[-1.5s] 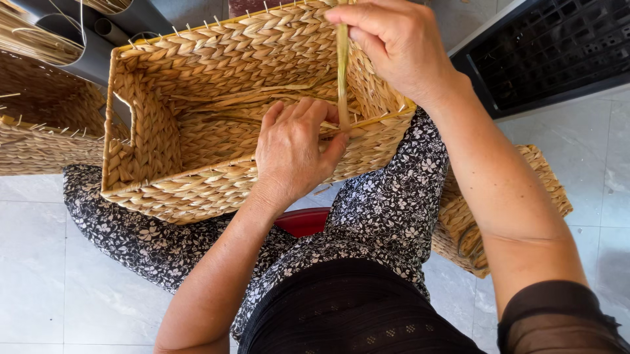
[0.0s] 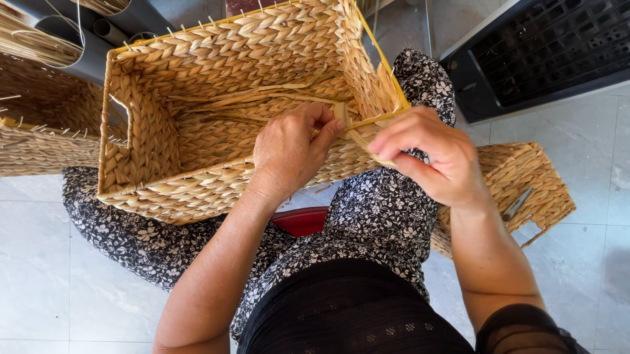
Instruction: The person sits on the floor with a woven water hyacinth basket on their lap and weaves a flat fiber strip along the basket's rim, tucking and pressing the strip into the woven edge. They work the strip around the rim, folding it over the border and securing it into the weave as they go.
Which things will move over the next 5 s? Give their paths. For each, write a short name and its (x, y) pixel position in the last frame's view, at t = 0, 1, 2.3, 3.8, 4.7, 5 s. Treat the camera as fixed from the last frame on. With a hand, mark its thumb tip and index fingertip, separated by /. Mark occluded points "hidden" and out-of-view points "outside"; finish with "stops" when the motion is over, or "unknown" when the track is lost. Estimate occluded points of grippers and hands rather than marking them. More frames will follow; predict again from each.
woven basket with yellow wire rim: (251, 110) (251, 109) (270, 134) (265, 124) stops
flat water hyacinth fiber strip: (362, 143) (402, 156) (377, 106) (381, 107) (362, 156) (365, 169)
left hand: (341, 123)/(329, 124) (355, 144)/(345, 129) (361, 168)/(351, 172) (362, 171)/(356, 157) (361, 188)/(348, 177) (353, 183)/(344, 175)
right hand: (375, 159)/(375, 155) (397, 153)/(389, 143) (406, 177)/(417, 144) (397, 134)/(380, 129) (371, 140)/(366, 138) (378, 162)/(374, 150)

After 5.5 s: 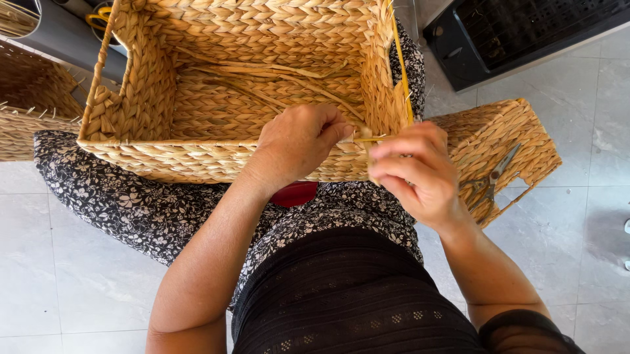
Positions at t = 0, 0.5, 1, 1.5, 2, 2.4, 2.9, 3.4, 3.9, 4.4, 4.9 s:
flat water hyacinth fiber strip: (370, 152) (388, 163) (377, 187) (366, 99) (360, 119) (353, 121) (362, 136) (376, 161) (392, 127) (373, 117) (364, 131)
left hand: (350, 127)/(336, 134) (350, 127)/(339, 131) (349, 146)/(356, 137) (357, 149)/(344, 140) (355, 149)/(343, 138) (352, 149)/(340, 129) (355, 140)/(343, 135) (358, 134)/(342, 130) (360, 150)/(356, 139) (358, 149)/(352, 135) (354, 148)/(348, 133)
right hand: (367, 173)/(372, 169) (375, 167)/(374, 156) (362, 194)/(362, 183) (366, 63)/(364, 43) (366, 105)/(360, 94) (358, 106)/(359, 98) (370, 132)/(368, 119) (383, 175)/(392, 173) (429, 102)/(437, 99) (378, 99)/(371, 87) (367, 123)/(366, 115)

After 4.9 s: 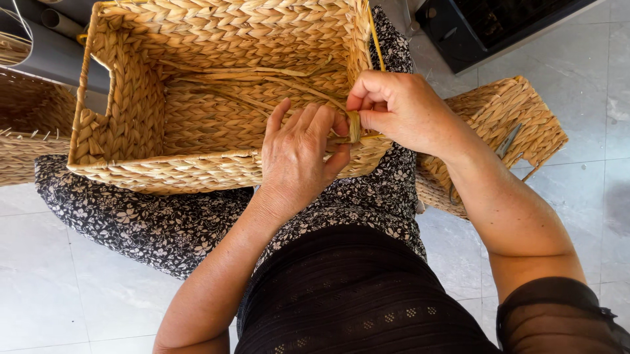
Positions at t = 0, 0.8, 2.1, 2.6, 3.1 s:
left hand: (345, 145)/(337, 131) (349, 127)/(336, 131) (362, 136)/(350, 130) (362, 145)/(345, 133) (358, 146)/(347, 131)
right hand: (357, 117)/(355, 110) (360, 156)/(361, 144) (362, 102)/(359, 94) (368, 116)/(367, 108) (370, 125)/(369, 118)

